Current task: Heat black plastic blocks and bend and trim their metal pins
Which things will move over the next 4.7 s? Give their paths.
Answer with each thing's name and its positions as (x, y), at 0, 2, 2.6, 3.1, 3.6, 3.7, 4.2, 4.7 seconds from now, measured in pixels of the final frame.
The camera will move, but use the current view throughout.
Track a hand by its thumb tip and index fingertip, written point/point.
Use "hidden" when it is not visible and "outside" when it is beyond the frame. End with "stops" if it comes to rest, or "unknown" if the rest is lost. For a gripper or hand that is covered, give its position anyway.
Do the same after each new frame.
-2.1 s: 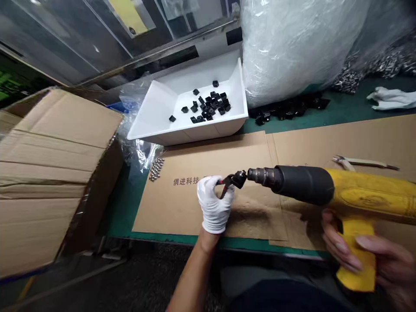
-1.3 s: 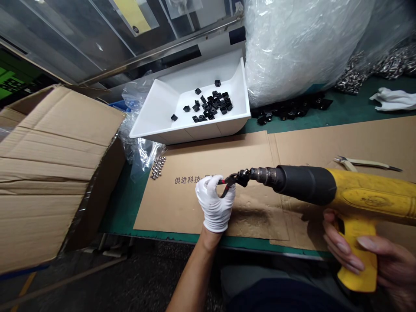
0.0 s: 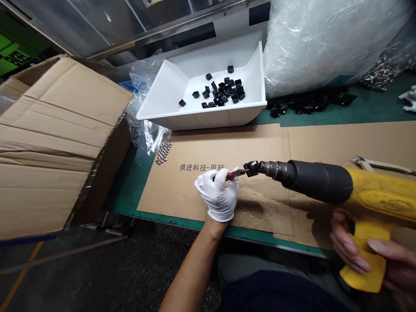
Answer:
yellow heat gun: (369, 198) outside outside stops
red and black cutting pliers: (232, 175) (216, 173) (239, 194) (255, 231) (260, 239) (261, 238) (264, 242) (268, 241)
black plastic block with metal pin: (252, 168) (216, 158) (249, 175) (250, 206) (258, 217) (259, 216) (264, 218) (268, 219)
metal hex key: hidden (349, 196) (329, 191) (321, 209) (310, 213) (311, 214) (308, 218) (302, 221)
left hand: (233, 172)/(228, 172) (225, 170)/(222, 165) (247, 192)/(248, 181) (255, 228)/(264, 226) (262, 235)/(271, 241) (262, 236)/(270, 241) (265, 238)/(271, 246) (270, 238)/(276, 253)
right hand: (371, 239)/(339, 219) outside (333, 194)/(334, 199) (328, 222)/(313, 203) (313, 230)/(302, 206) (315, 230)/(301, 206) (312, 229)/(294, 212) (309, 227)/(284, 210)

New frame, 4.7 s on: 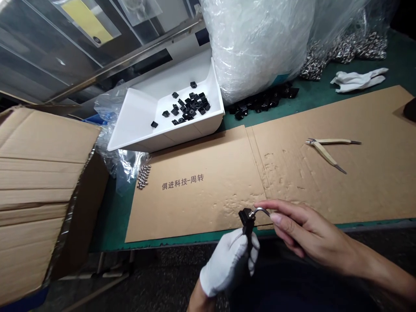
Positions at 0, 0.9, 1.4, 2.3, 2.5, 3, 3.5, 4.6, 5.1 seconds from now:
red and black cutting pliers: (249, 237) (257, 228) (256, 221) (259, 232) (260, 231) (260, 231) (258, 223) (247, 200) (257, 205)
black plastic block with metal pin: (246, 217) (247, 206) (247, 206) (250, 208) (250, 206) (253, 207) (252, 198) (238, 176) (228, 192)
metal hex key: (266, 211) (263, 201) (262, 201) (273, 203) (272, 203) (272, 203) (271, 193) (238, 195) (238, 202)
left hand: (247, 235)/(259, 246) (253, 226)/(269, 239) (258, 227)/(268, 231) (256, 229)/(271, 245) (255, 228)/(273, 244) (259, 230)/(272, 246) (256, 219)/(269, 236) (252, 202)/(258, 205) (252, 204)/(256, 212)
right hand: (272, 215)/(256, 205) (269, 206)/(258, 197) (268, 210)/(260, 198) (281, 210)/(269, 204) (280, 212)/(268, 206) (278, 209)/(268, 209) (277, 195)/(267, 202) (250, 206)/(243, 214) (258, 200)/(245, 202)

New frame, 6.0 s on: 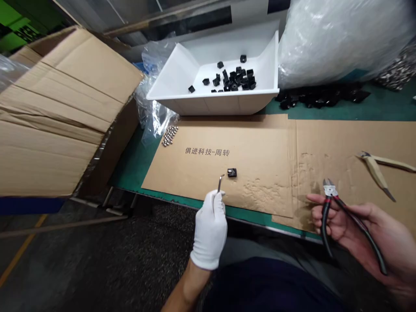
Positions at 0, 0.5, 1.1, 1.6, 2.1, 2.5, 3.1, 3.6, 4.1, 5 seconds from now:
red and black cutting pliers: (336, 206) (314, 206) (245, 185) (232, 177) (285, 196) (315, 212) (315, 212) (313, 211) (315, 210) (317, 201)
black plastic block with metal pin: (232, 172) (232, 172) (218, 168) (216, 169) (264, 180) (295, 190) (291, 195) stops
metal hex key: (219, 186) (223, 183) (213, 179) (211, 179) (248, 185) (279, 194) (276, 189) (276, 190) (277, 189) (278, 187)
left hand: (220, 196)/(225, 195) (222, 190)/(227, 191) (215, 182)/(222, 185) (213, 183)/(222, 181) (247, 192)/(255, 189) (278, 203)/(290, 199) (265, 198)/(270, 188) (257, 196)/(268, 187) (259, 193)/(268, 188) (260, 194)/(264, 188)
right hand: (341, 205)/(311, 197) (319, 208)/(297, 202) (248, 195)/(243, 178) (234, 184)/(234, 177) (284, 204)/(284, 204) (311, 220)/(304, 209) (314, 220)/(315, 225) (314, 219)/(318, 224) (318, 220)/(324, 225) (322, 210)/(326, 207)

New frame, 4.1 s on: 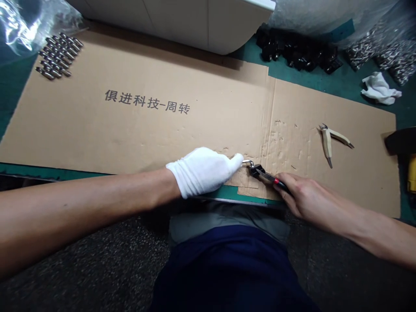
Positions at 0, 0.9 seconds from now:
red and black cutting pliers: (276, 181) (279, 173)
right hand: (278, 191)/(282, 195) (284, 181)/(285, 178)

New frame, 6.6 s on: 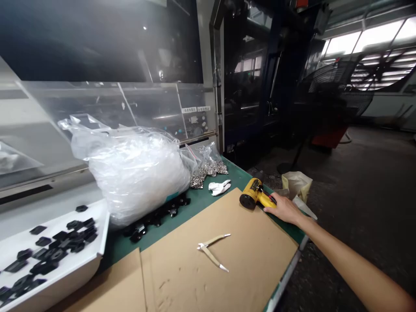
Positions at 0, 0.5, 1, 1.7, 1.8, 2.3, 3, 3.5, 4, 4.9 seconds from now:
yellow heat gun: (252, 193) (228, 227) outside outside outside outside outside outside outside outside
red and black cutting pliers: (271, 198) (262, 241) outside outside outside outside outside outside outside outside
black plastic block with metal pin: (257, 185) (250, 219) outside (153, 311) (156, 307) outside outside outside outside outside
right hand: (266, 207)/(270, 200) (249, 257)/(255, 243) outside outside outside outside outside outside outside outside

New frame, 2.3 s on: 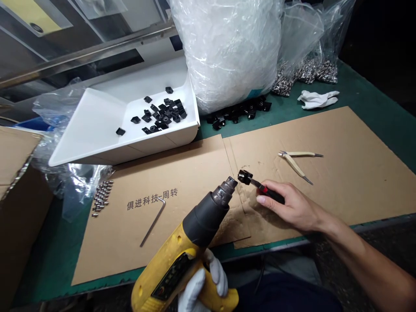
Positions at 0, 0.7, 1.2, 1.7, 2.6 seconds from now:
red and black cutting pliers: (265, 190) (266, 190) (267, 190) (280, 187) (293, 198)
black plastic block with metal pin: (245, 177) (244, 177) (245, 178) (255, 180) (264, 196)
right hand: (258, 198)/(266, 205) (260, 199)/(267, 204) (260, 199)/(267, 204) (279, 200)/(275, 205) (299, 210)/(294, 219)

